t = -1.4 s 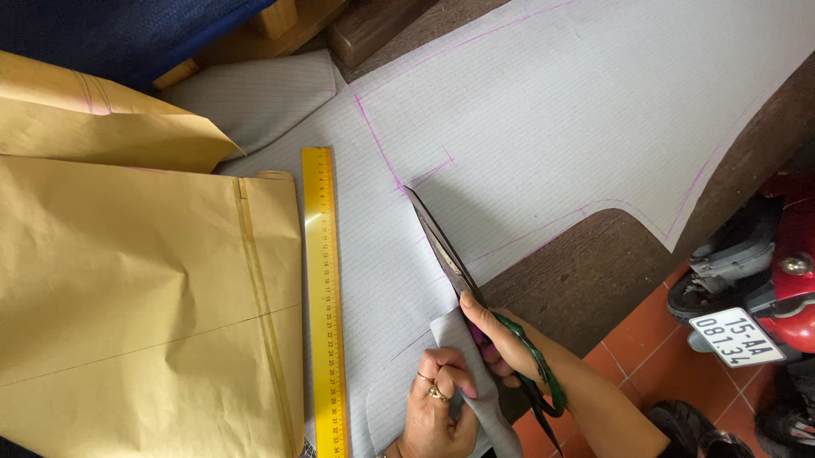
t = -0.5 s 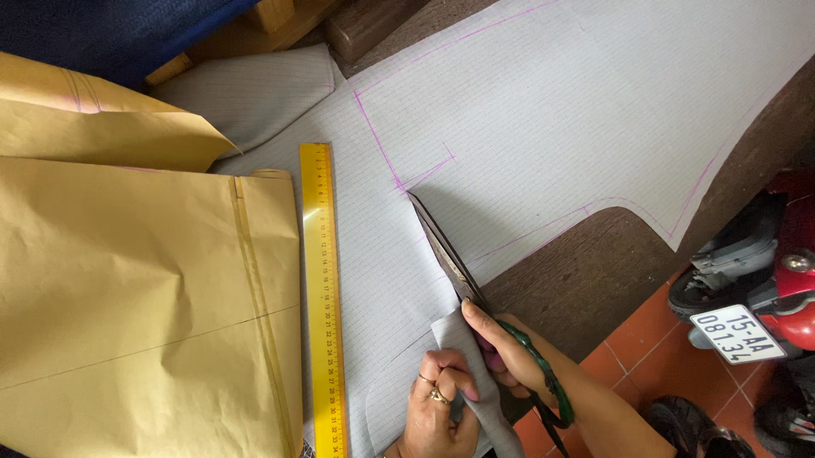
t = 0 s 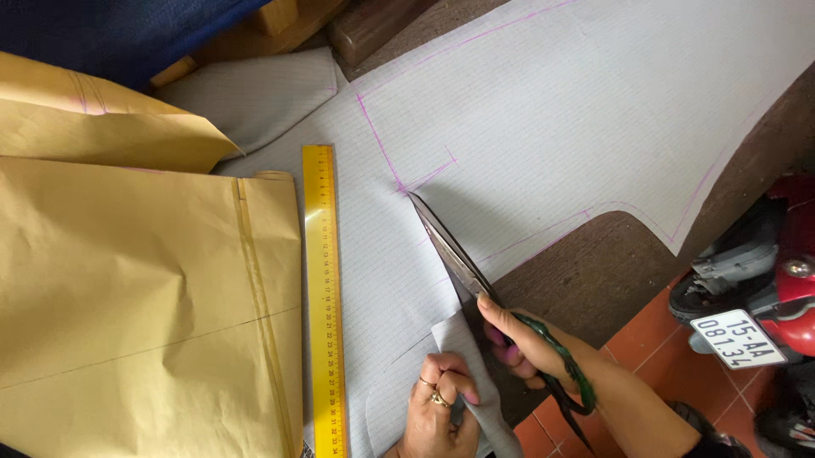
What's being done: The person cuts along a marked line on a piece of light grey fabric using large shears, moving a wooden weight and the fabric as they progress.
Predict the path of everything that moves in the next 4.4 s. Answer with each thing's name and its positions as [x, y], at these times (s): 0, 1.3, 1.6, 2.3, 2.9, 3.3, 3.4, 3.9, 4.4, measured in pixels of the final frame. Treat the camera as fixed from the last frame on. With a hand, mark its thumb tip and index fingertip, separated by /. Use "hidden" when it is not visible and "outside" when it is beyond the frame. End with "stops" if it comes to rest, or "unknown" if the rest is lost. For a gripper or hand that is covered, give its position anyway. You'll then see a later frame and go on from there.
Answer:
large shears with green handles: [488, 296] [503, 264] [507, 258] [499, 272] [452, 300] [444, 298] [443, 296] [439, 291] [442, 302]
left hand: [462, 395]/[473, 400] [463, 398]/[472, 400] [462, 396]/[473, 397] [458, 392]/[461, 405] [397, 410]/[406, 443] [391, 416]/[397, 440] [391, 415]/[397, 439] [392, 409]/[398, 436] [385, 409]/[396, 439]
right hand: [480, 294]/[504, 345] [500, 272]/[532, 310] [502, 267]/[540, 300] [499, 282]/[524, 318] [448, 301]/[461, 351] [437, 298]/[447, 350] [437, 298]/[447, 349] [434, 294]/[446, 344] [438, 304]/[453, 357]

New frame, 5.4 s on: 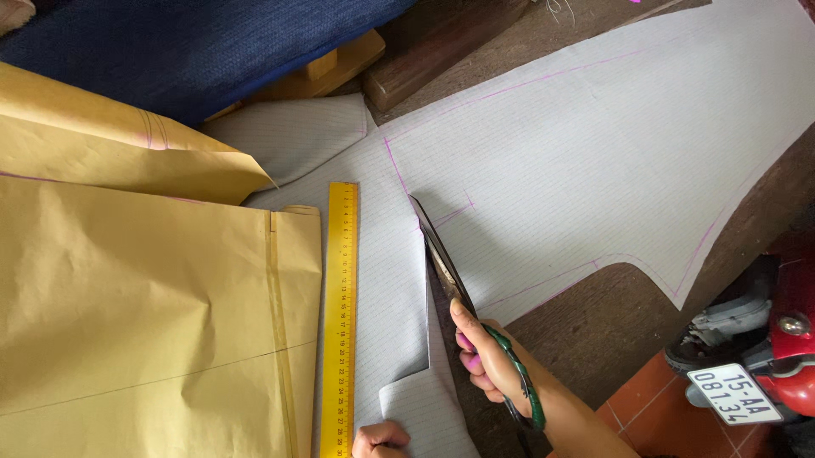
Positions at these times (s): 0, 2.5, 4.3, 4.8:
large shears with green handles: [463, 300] [447, 250] [732, 285] outside
large light grey fabric remnant: [388, 309] hidden [318, 269] hidden
right hand: [452, 299]/[472, 346] [422, 245]/[452, 286] [716, 294]/[724, 318] outside

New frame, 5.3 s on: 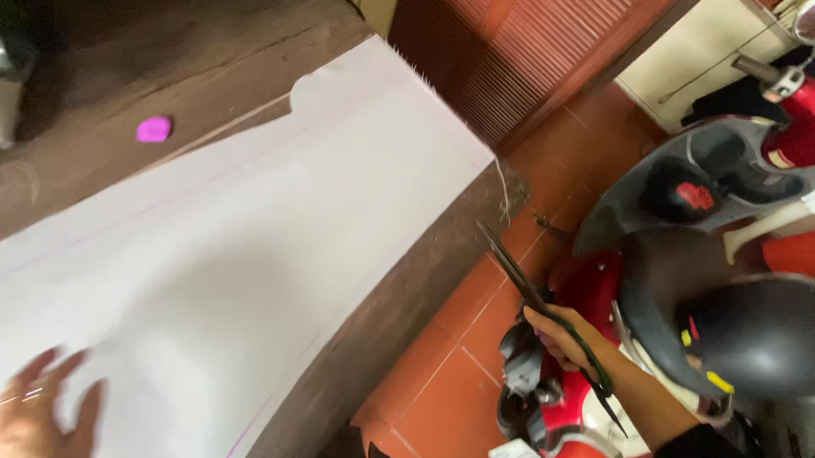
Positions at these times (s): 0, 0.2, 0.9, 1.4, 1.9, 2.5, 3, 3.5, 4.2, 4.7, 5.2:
large shears with green handles: [536, 304] [545, 282] [565, 226] [558, 209] [552, 219] [550, 217] [548, 219] [542, 207] [538, 208] [538, 204] [533, 203]
left hand: [96, 382]/[79, 354] [207, 334]/[205, 303] [422, 195]/[423, 172] [454, 169]/[445, 145] [466, 174]/[446, 145] stops
right hand: [523, 308]/[546, 328] [539, 284]/[550, 316] [574, 212]/[578, 252] [559, 212]/[574, 230] [569, 230]/[553, 222] [555, 221]/[536, 225] [552, 228]/[567, 247] [557, 217]/[540, 218] [537, 215]/[547, 232] [538, 208]/[526, 237] [532, 208]/[542, 222]

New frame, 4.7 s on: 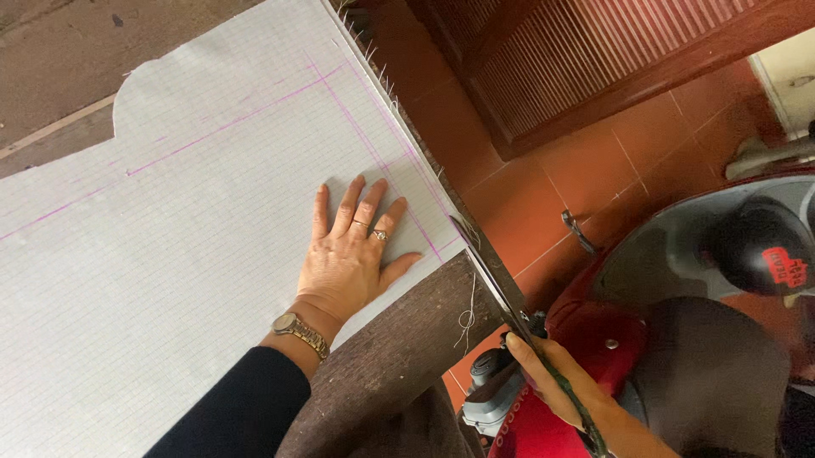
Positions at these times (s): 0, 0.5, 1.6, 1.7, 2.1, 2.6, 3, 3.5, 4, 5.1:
large shears with green handles: [514, 323] [511, 313] [507, 304] [506, 303] [508, 298] [493, 273] [493, 277] [497, 283] [477, 253] [469, 239]
left hand: [419, 256]/[402, 202] [419, 256]/[402, 202] [418, 258]/[400, 204] [418, 257]/[399, 203] [417, 257]/[398, 200] [419, 255]/[391, 193] stops
right hand: [510, 337]/[482, 365] [506, 322]/[513, 347] [499, 313]/[518, 346] [499, 313]/[517, 342] [501, 306]/[516, 342] [486, 281]/[498, 323] [483, 283]/[509, 312] [491, 302]/[499, 331] [473, 259]/[478, 293] [461, 239]/[483, 280]

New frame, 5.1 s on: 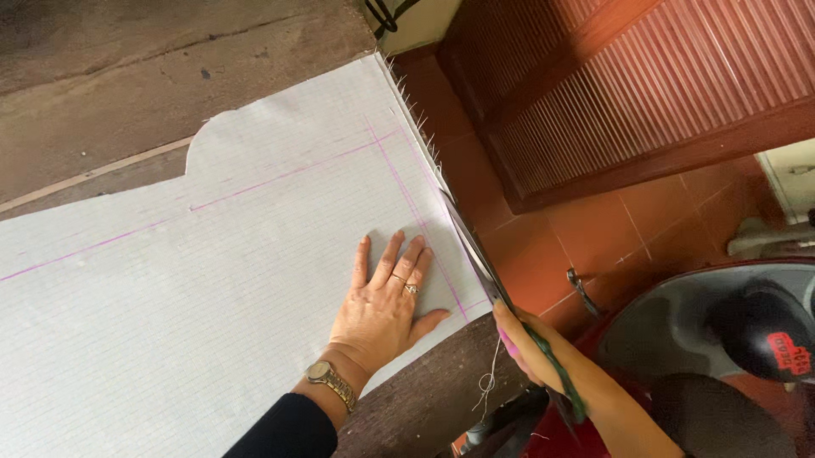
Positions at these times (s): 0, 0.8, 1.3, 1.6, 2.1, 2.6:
large shears with green handles: [500, 300] [496, 291] [488, 270] [492, 278] [484, 263] [486, 264]
right hand: [493, 300]/[510, 342] [482, 292]/[509, 324] [480, 270]/[497, 309] [484, 282]/[507, 318] [474, 263]/[494, 306] [475, 264]/[494, 295]

